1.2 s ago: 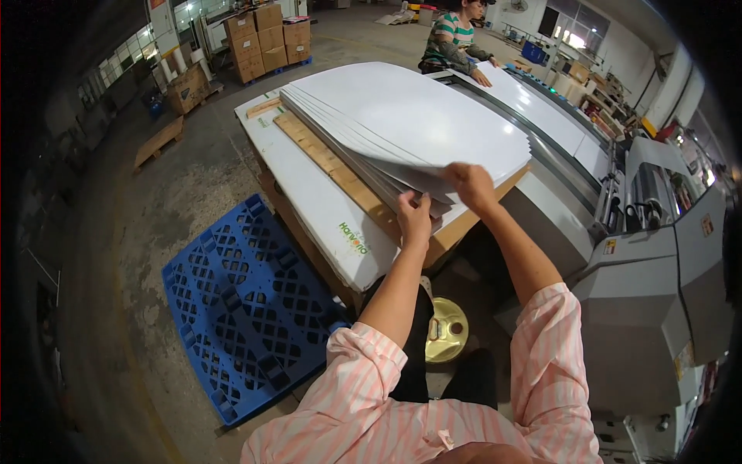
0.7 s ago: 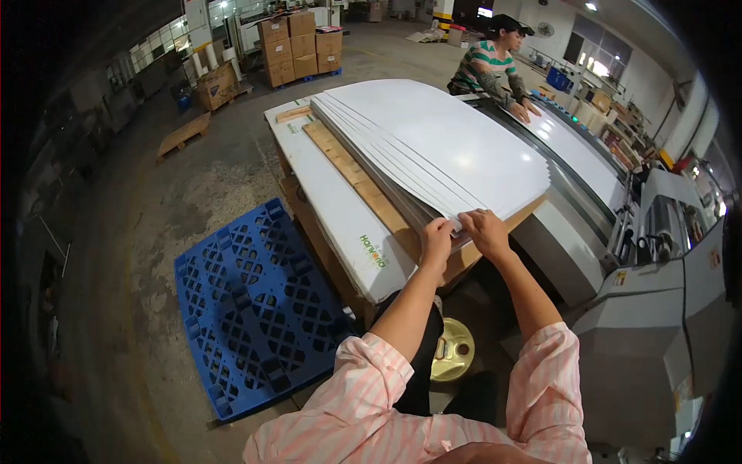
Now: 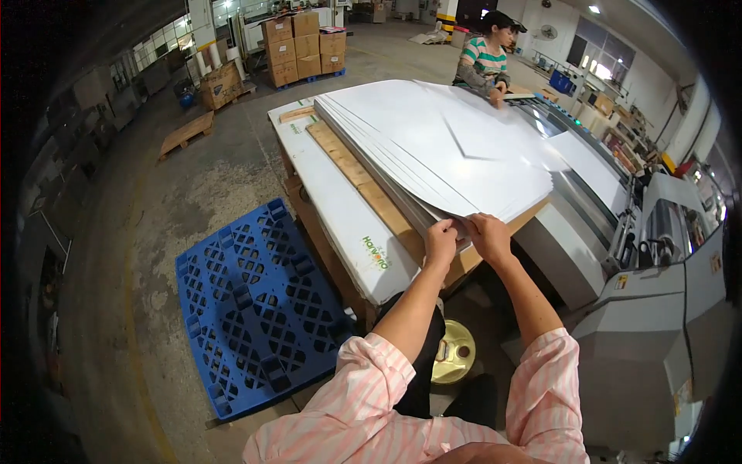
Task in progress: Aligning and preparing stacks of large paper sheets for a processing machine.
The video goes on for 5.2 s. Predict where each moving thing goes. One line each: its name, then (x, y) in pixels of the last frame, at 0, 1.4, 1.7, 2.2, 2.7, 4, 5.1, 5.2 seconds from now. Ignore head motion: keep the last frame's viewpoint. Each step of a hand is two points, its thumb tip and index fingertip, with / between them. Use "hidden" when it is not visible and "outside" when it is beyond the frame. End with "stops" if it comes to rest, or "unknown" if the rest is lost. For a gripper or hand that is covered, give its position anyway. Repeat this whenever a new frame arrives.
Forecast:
left hand: (454, 229)/(459, 222) (443, 218)/(438, 215) (451, 224)/(458, 231) (451, 222)/(455, 228) (448, 224)/(453, 219) (443, 219)/(441, 216) (442, 212)/(452, 216) (442, 212)/(451, 216)
right hand: (468, 223)/(470, 223) (463, 213)/(466, 212) (475, 206)/(476, 208) (463, 224)/(465, 223) (473, 197)/(474, 195) (461, 220)/(466, 219) stops

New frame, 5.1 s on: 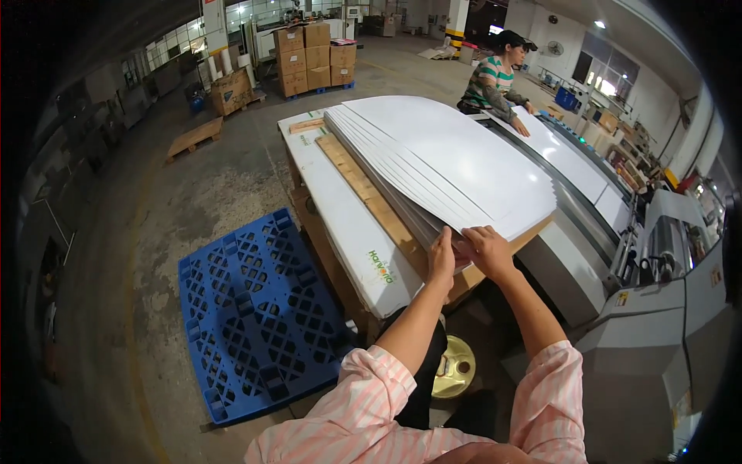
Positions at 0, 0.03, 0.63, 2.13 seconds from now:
left hand: (449, 229)/(458, 233) (449, 229)/(458, 233) (457, 243)/(458, 234) (459, 242)/(463, 248)

